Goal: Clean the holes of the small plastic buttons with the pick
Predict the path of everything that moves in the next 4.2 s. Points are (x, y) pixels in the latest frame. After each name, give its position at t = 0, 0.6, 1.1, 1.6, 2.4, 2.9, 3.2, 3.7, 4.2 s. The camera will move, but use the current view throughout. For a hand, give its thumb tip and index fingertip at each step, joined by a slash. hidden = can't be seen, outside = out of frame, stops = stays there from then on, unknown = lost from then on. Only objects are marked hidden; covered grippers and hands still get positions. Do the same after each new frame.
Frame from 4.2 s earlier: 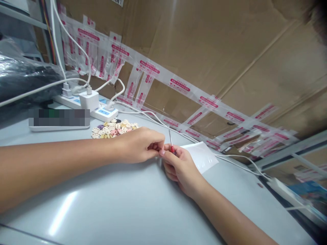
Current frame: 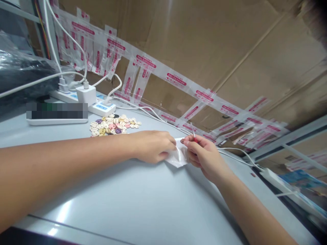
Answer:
red-handled metal pick: (195, 138) (215, 146) (210, 142) (206, 147) (208, 154) (210, 158) (170, 140) (174, 139) (171, 140)
white tissue sheet: (178, 154) (187, 154) (191, 159) (186, 160) (190, 165) (192, 168) (204, 157) stops
small dark brown button: (182, 141) (188, 144) hidden hidden hidden hidden hidden hidden hidden
left hand: (167, 154)/(171, 157) (181, 154)/(189, 152) (182, 150)/(179, 156) (176, 151)/(179, 157) (147, 110)/(148, 113) (132, 129)/(136, 131) (132, 128)/(136, 131) (170, 131)/(170, 129) (166, 133)/(166, 134)
right hand: (183, 142)/(187, 144) (192, 147)/(192, 147) (187, 146)/(191, 150) (189, 150)/(191, 153) unknown

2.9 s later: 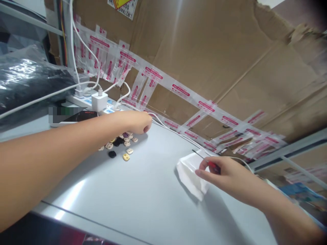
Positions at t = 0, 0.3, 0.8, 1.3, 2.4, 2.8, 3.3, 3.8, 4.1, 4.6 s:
red-handled metal pick: (211, 165) (174, 146) (178, 145) (175, 147) (173, 147) (173, 149) (174, 150) (177, 148) (177, 149) (174, 151)
white tissue sheet: (194, 174) (204, 162) stops
small cream button: hidden hidden (174, 135) (171, 138) (169, 138) (171, 142) hidden hidden hidden hidden
left hand: (139, 134)/(142, 135) (139, 133)/(142, 136) (176, 138)/(175, 136) (172, 140)/(172, 141) (170, 141)/(172, 135) (172, 143)/(174, 139) (172, 145)/(176, 141) (175, 141)/(174, 144) (175, 140)/(173, 145) (171, 143)/(169, 146)
right hand: (195, 169)/(203, 177) (169, 147)/(179, 158) (178, 151)/(174, 163) (174, 151)/(169, 162) (172, 151)/(167, 165) (172, 154)/(168, 167) (173, 155)/(173, 168) (176, 154)/(172, 165) (175, 154)/(175, 167) (172, 155)/(179, 169)

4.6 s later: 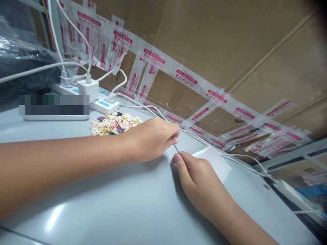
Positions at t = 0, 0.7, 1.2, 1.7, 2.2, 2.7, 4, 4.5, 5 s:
small cream button: hidden hidden hidden hidden hidden hidden (172, 137) (175, 140) (176, 142)
left hand: (174, 140)/(172, 143) (178, 137)/(176, 138) (177, 139)/(175, 141) (175, 138)/(173, 143) (174, 139)/(171, 143) (175, 141)/(173, 143) (174, 139)/(174, 138) (176, 143)/(175, 143) (175, 143)/(173, 145)
right hand: (176, 156)/(184, 173) (179, 152)/(174, 164) (180, 150)/(177, 167) (181, 153)/(177, 167) (179, 155)/(180, 170) (180, 153)/(179, 168) (179, 153)/(174, 165) (179, 155)/(182, 172) (179, 158)/(187, 175)

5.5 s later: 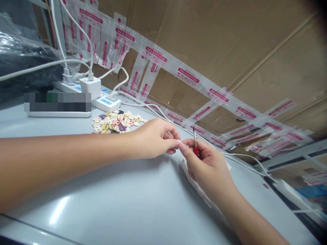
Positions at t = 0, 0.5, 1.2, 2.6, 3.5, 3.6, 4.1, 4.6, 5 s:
small cream button: (179, 143) (173, 138) (177, 144) (170, 137) (176, 141) (177, 142) (176, 145) (178, 146) (180, 143)
left hand: (181, 145)/(180, 146) (176, 139)/(174, 139) (177, 146)/(174, 150) (172, 141)/(175, 140) (178, 142)/(179, 141) (178, 144)/(179, 142) (179, 149)/(181, 147) (182, 150)/(183, 148) (184, 148)/(183, 146)

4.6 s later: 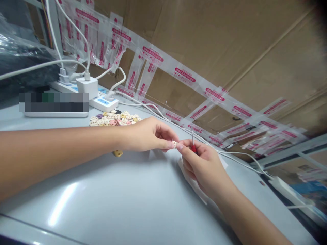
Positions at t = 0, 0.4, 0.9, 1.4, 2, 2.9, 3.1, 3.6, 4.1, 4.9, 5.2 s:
red-handled metal pick: (193, 144) (192, 143) (192, 145) (193, 145) (197, 148) (206, 148) (193, 139) (178, 141) (177, 143) (194, 147) (195, 146)
small cream button: (174, 144) (176, 142) (174, 146) (174, 146) (176, 146) (183, 142) (178, 138) (174, 132) (175, 136) (174, 143) (174, 140)
left hand: (178, 149)/(179, 147) (179, 146)/(179, 145) (176, 151)/(176, 151) (175, 149)/(178, 152) (177, 149)/(180, 150) (182, 142)/(184, 143) (180, 138)/(180, 140) (176, 133)/(180, 132) (176, 137)/(177, 138) (175, 143)/(182, 146) (176, 142)/(180, 142)
right hand: (176, 141)/(179, 151) (176, 143)/(177, 150) (173, 144)/(180, 152) (174, 143)/(178, 151) (175, 146)/(180, 152) (181, 146)/(183, 148) (181, 143)/(177, 152) (179, 145)/(174, 162) (177, 147)/(176, 165) (175, 143)/(176, 148) (178, 143)/(180, 151)

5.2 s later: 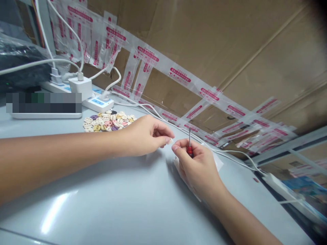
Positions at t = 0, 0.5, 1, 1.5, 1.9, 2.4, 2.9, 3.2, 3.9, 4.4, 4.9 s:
red-handled metal pick: (190, 146) (173, 142) (171, 145) (170, 151) (173, 159) (169, 153) (170, 146) (170, 147) (171, 151) (172, 148) (163, 142)
left hand: (171, 142)/(175, 142) (167, 138)/(172, 134) (167, 141)/(171, 141) (162, 147)/(161, 154) (165, 155)/(162, 162) (164, 144)/(166, 144) (166, 142)/(168, 140) (167, 143)/(168, 141) (168, 145)/(171, 148) (161, 145)/(164, 143) (153, 134)/(157, 133)
right hand: (173, 144)/(175, 152) (171, 146)/(168, 165) (170, 149)/(171, 168) (169, 155)/(175, 176) (172, 161)/(178, 182) (170, 156)/(178, 176) (170, 150)/(174, 171) (170, 151)/(174, 172) (174, 155)/(178, 175) (171, 152)/(179, 172) (160, 151)/(158, 152)

